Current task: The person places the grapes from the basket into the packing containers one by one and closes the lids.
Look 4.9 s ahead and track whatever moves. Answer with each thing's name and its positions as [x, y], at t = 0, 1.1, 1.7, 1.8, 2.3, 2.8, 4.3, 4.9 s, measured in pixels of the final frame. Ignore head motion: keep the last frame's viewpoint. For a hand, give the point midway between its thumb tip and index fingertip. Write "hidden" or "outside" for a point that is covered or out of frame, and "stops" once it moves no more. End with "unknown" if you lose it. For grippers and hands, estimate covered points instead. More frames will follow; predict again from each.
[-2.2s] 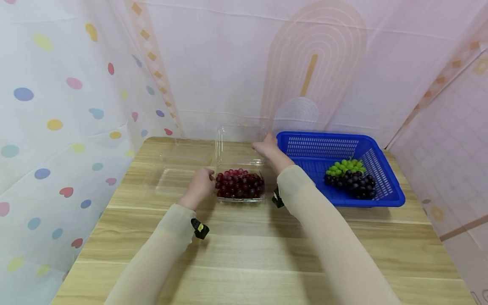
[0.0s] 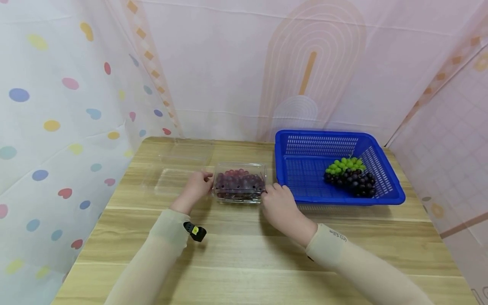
left hand: [203, 176] [201, 177] [201, 177] [201, 177] [202, 177] [202, 192] [204, 197] [200, 200]
right hand: [255, 201] [251, 200] [249, 200] [249, 199] [250, 199] [251, 198] [250, 204] [253, 222]

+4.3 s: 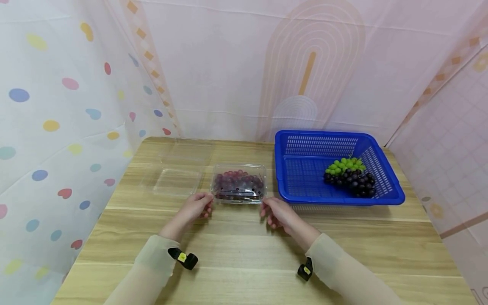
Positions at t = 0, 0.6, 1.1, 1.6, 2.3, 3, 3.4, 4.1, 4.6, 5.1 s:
left hand: [203, 197] [200, 200] [207, 189] [245, 165] [264, 165] stops
right hand: [250, 204] [253, 222] [285, 220] [327, 181] [343, 169] [335, 179] [334, 179] [334, 176] [334, 166] unknown

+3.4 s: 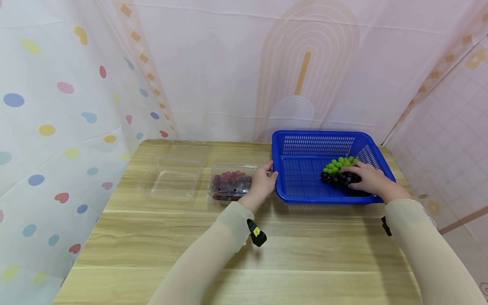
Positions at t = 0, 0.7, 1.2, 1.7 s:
right hand: [331, 178] [331, 175] [331, 165] unknown

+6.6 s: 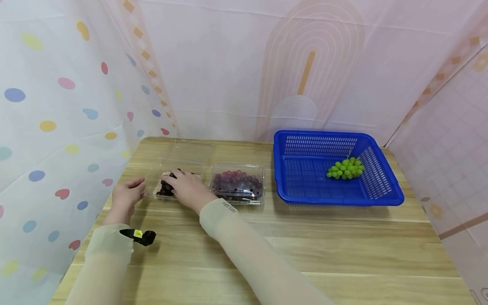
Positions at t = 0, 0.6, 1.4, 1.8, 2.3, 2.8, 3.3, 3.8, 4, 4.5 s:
bunch of dark purple grapes: [169, 185] [175, 180] stops
right hand: [156, 183] [173, 177] [171, 191] [173, 193] [178, 181] [223, 168] [269, 164] [306, 158] [316, 156] unknown

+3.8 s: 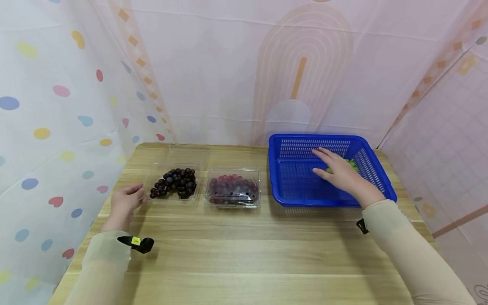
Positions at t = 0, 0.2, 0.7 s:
right hand: [301, 160] [311, 158] unknown

